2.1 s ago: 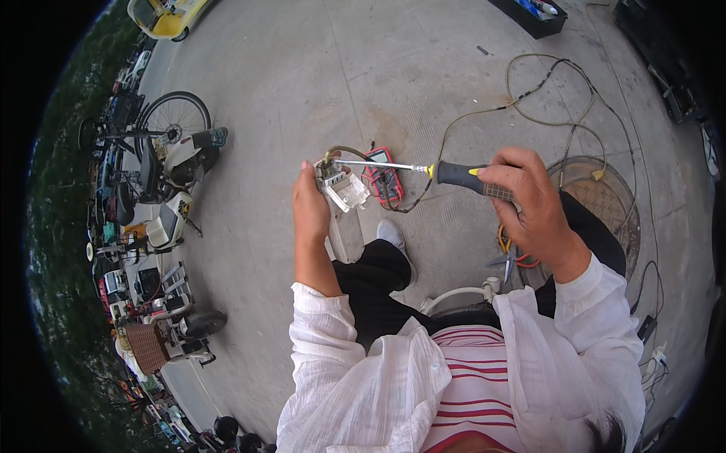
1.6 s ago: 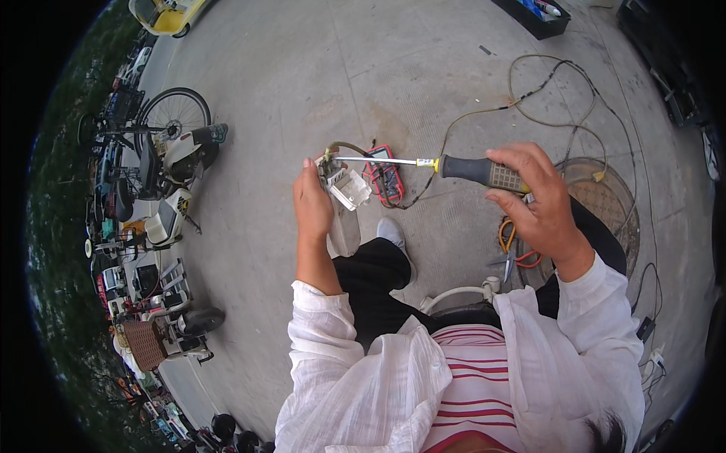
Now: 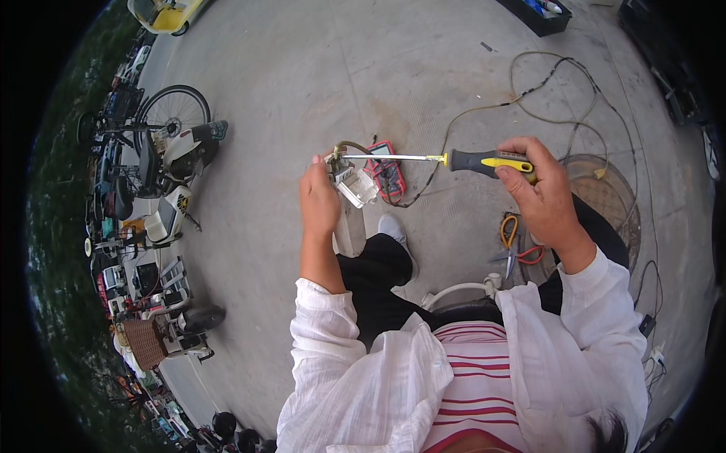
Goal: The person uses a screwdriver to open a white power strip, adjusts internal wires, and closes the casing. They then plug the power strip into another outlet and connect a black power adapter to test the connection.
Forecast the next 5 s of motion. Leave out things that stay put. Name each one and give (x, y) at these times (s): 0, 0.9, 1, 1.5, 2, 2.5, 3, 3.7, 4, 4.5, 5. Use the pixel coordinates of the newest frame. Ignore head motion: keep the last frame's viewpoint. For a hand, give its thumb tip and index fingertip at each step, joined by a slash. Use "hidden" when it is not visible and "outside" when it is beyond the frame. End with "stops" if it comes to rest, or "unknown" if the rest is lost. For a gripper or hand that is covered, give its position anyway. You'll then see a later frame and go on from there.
white power strip: (352, 206) (357, 209) (357, 205) (357, 209) (355, 210) (350, 210) (358, 211) (402, 231) (414, 242) (423, 239) (428, 238)
grey and yellow screwdriver: (445, 160) (451, 161) (449, 159) (447, 161) (447, 173) (441, 194) (453, 192) (478, 145) (468, 148) stops
left hand: (315, 157)/(344, 152) (319, 160)/(346, 155) (318, 159)/(346, 154) (323, 159)/(348, 157) (323, 159)/(348, 157) (326, 159)/(351, 158) (332, 159)/(357, 157) (382, 158)/(434, 175) (398, 171)/(443, 190) (432, 206)/(449, 194) (432, 199)/(451, 191)
right hand: (506, 157)/(506, 155) (503, 161)/(509, 154) (504, 156)/(506, 150) (500, 158)/(505, 153) (493, 175)/(500, 176) (472, 213)/(479, 207) (483, 196)/(492, 223) (463, 179)/(461, 170) (451, 180)/(454, 180) (456, 183)/(467, 180) (458, 182)/(471, 180)

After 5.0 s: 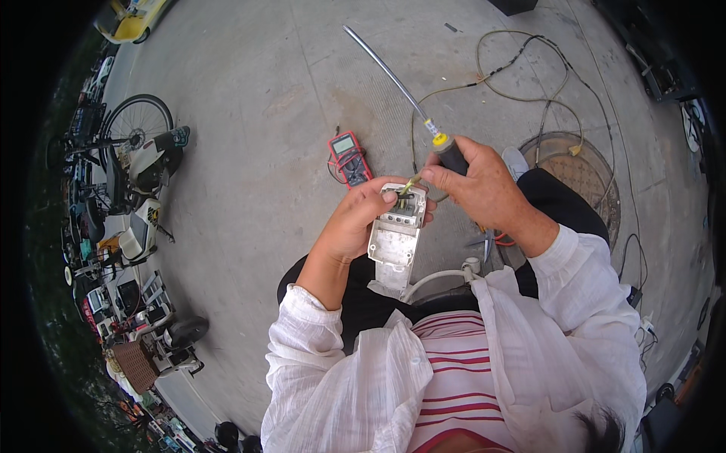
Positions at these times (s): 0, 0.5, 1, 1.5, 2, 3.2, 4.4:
white power strip: (396, 238) (397, 236) (403, 230) (405, 230) (404, 235) (339, 219) (333, 218)
grey and yellow screwdriver: (438, 135) (437, 134) (441, 141) (437, 147) (434, 145) (464, 147) (441, 216)
left hand: (397, 195)/(417, 184) (391, 189)/(415, 182) (390, 214)/(412, 189) (400, 222)/(414, 191) (386, 194)/(417, 181) (284, 175)/(328, 157) (278, 174)/(327, 163)
right hand: (424, 174)/(439, 170) (425, 172)/(436, 166) (424, 183)/(426, 170) (423, 192)/(424, 177) (424, 180)/(432, 165) (455, 168)/(460, 175) (460, 221)/(463, 221)

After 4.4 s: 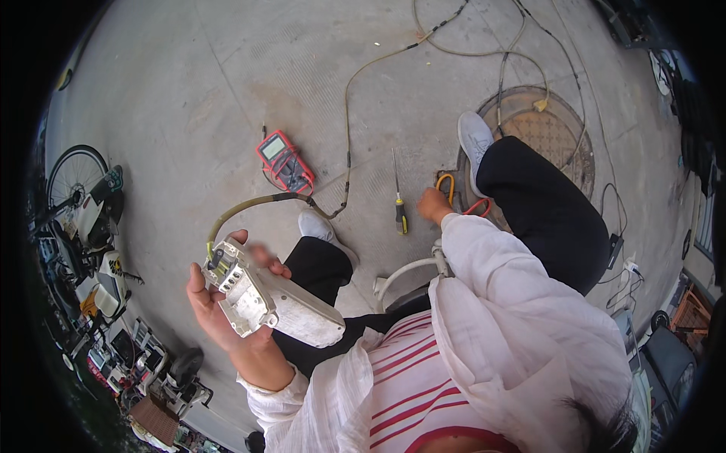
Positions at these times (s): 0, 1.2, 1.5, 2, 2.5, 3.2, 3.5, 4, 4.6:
white power strip: (272, 297) (321, 294) (313, 293) (315, 310) (334, 304) (307, 311) (308, 315) (318, 314) (311, 304)
left hand: (193, 266)/(243, 227) (262, 288)/(304, 220) (351, 319)/(306, 253) (343, 327)/(302, 266) (270, 242)/(323, 217) (243, 264)/(280, 208) (249, 278)/(288, 218) (272, 286)/(325, 233) (344, 325)/(298, 260)
right hand: (420, 200)/(424, 198) (324, 272)/(322, 207) (346, 311)/(306, 258) (344, 316)/(303, 275) (331, 256)/(322, 222) (357, 326)/(335, 339) (357, 333)/(337, 347) (348, 302)/(318, 306) (334, 315)/(322, 255)

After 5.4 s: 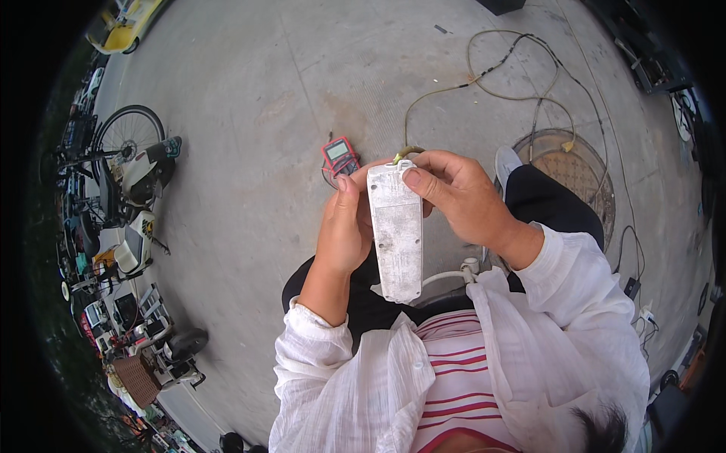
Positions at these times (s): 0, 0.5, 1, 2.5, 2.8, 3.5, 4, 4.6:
white power strip: (397, 231) (394, 228) (389, 215) (376, 204) (378, 186) (369, 188) (367, 183) (380, 199)
left hand: (344, 176)/(395, 161) (398, 197)/(400, 164) (403, 236)/(394, 180) (391, 218)/(374, 171) (394, 202)/(381, 156) (387, 200)/(365, 163) (383, 188)/(361, 164) (373, 168)/(374, 153)
right hand: (404, 175)/(397, 178) (434, 137)/(417, 162) (420, 193)/(404, 174) (483, 176)/(488, 169) (480, 180)/(483, 176) (481, 176)/(483, 175) (469, 175)/(471, 175) (433, 97)/(431, 94)

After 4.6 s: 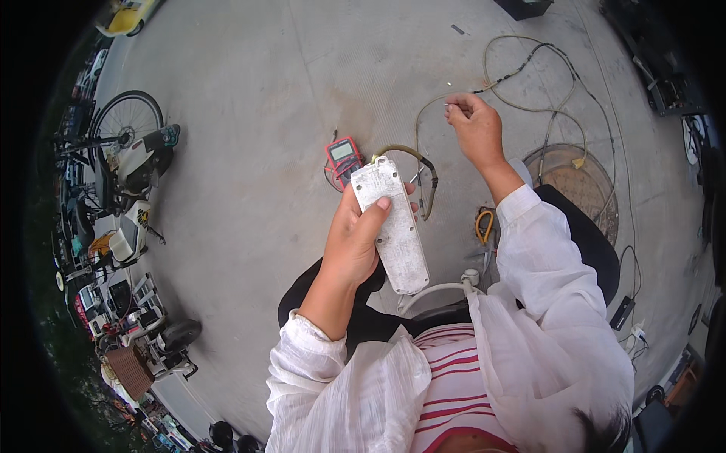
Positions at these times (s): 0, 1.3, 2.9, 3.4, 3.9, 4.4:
white power strip: (391, 226) (391, 212) (400, 229) (401, 229) (400, 229) (403, 236)
small metal screw: (447, 104) (391, 191) (391, 194) (395, 193) hidden hidden
left hand: (387, 194)/(387, 173) (405, 197)/(390, 171) (409, 200)/(397, 175) (412, 201)/(398, 174) (412, 203)/(397, 180) (414, 208)/(399, 186)
right hand: (451, 109)/(449, 105) (402, 199)/(411, 186) (403, 202)/(408, 190) (407, 199)/(411, 191) (406, 198)/(412, 194) (393, 199)/(411, 196)

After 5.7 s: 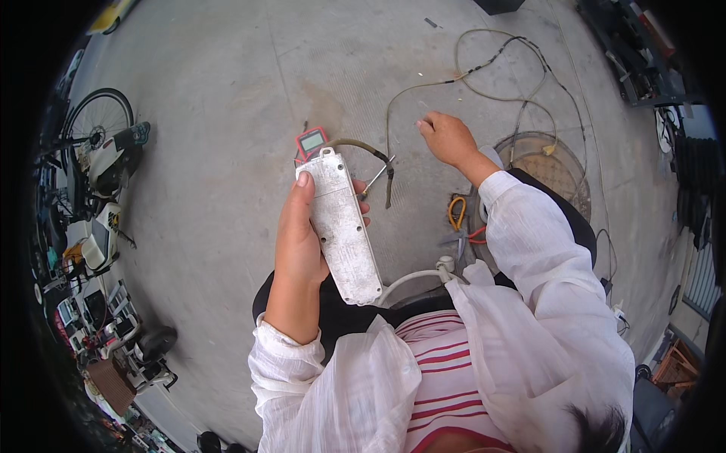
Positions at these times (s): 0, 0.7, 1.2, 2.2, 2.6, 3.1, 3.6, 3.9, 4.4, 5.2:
white power strip: (339, 229) (285, 206) (314, 209) (280, 158) (277, 162) stops
grey and yellow screwdriver: (366, 190) (366, 206) (423, 185) (342, 217) (317, 242) (333, 237) (342, 235) (339, 239) (347, 231) (320, 276)
small metal screw: hidden (240, 193) (256, 168) (283, 130) (277, 128) stops
left hand: (301, 172)/(342, 172) (272, 189)/(282, 183) (304, 164)/(306, 154) (283, 122)/(264, 123) (282, 124)/(260, 126) unknown
right hand: (420, 124)/(426, 129) (367, 220)/(365, 216) (445, 175)/(432, 166) (451, 170)/(441, 134) (446, 173)/(437, 138) (448, 173)/(437, 136) (452, 169)/(441, 134) (452, 168)/(441, 133) (454, 169)/(442, 133) (469, 161)/(463, 130)

